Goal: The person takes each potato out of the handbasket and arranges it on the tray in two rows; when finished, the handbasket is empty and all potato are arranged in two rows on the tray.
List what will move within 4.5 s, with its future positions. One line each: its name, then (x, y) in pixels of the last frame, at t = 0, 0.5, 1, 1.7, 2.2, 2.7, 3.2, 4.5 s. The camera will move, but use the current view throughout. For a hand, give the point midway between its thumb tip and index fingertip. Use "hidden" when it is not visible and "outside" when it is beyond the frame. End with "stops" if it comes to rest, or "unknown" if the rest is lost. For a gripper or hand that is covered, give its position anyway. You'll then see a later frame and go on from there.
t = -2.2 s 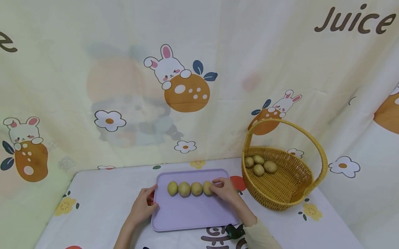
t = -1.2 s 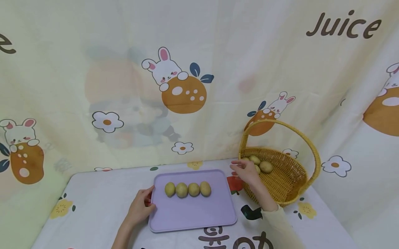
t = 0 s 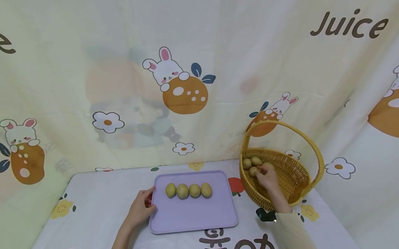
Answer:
right hand: (261, 168) (261, 168) (259, 171) (257, 172) (256, 172) (256, 171) (258, 168) (254, 164)

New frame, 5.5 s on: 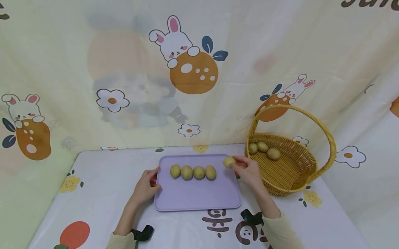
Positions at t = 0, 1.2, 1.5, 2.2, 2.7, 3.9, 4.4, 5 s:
small round yellow potato: (229, 163) (188, 183) (182, 188) (176, 188) (175, 185) stops
right hand: (237, 159) (197, 179) (191, 184) (184, 184) (185, 182) (192, 179) (208, 168) (227, 156)

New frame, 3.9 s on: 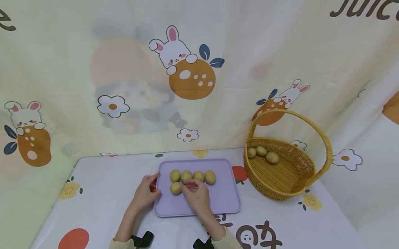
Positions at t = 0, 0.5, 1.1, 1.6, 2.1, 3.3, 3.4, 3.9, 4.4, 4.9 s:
right hand: (191, 183) (207, 172) (226, 160) (243, 149) (267, 146) (279, 154) (279, 154) (279, 154) (282, 152) (274, 150)

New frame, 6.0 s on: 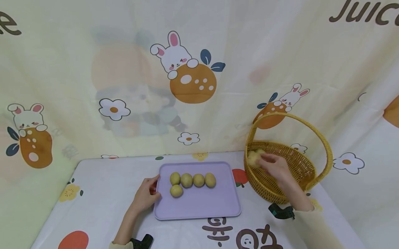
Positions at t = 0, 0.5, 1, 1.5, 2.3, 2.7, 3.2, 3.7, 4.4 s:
large yellow potato: (254, 160) (239, 167) (219, 177) (203, 187) (191, 193) stops
right hand: (263, 156) (247, 163) (228, 172) (212, 181) (200, 189) (198, 190) (202, 188) (214, 178) (233, 165)

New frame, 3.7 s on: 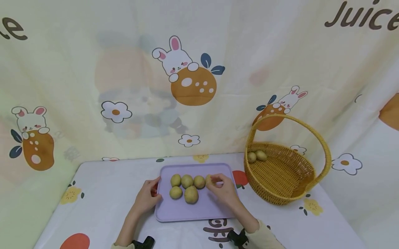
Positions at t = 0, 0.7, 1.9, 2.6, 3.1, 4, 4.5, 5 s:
oval yellow potato: (261, 156) (261, 156) (261, 156) (260, 156) (260, 157) (260, 161) (259, 161) (256, 163)
right hand: (215, 179) (234, 166) (270, 150) (265, 151) (266, 155) (266, 157) (264, 157) (261, 159)

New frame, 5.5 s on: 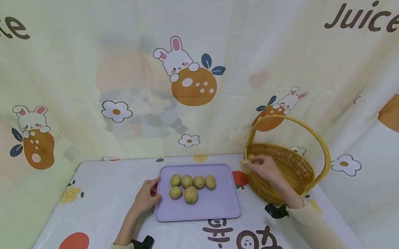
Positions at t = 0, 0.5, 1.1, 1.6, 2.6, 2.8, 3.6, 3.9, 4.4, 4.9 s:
oval yellow potato: (246, 166) (229, 175) (211, 190) (205, 194) stops
right hand: (251, 162) (235, 171) (217, 184) (213, 188) (214, 189) (216, 187) (223, 183) (225, 179) (229, 173) (235, 168)

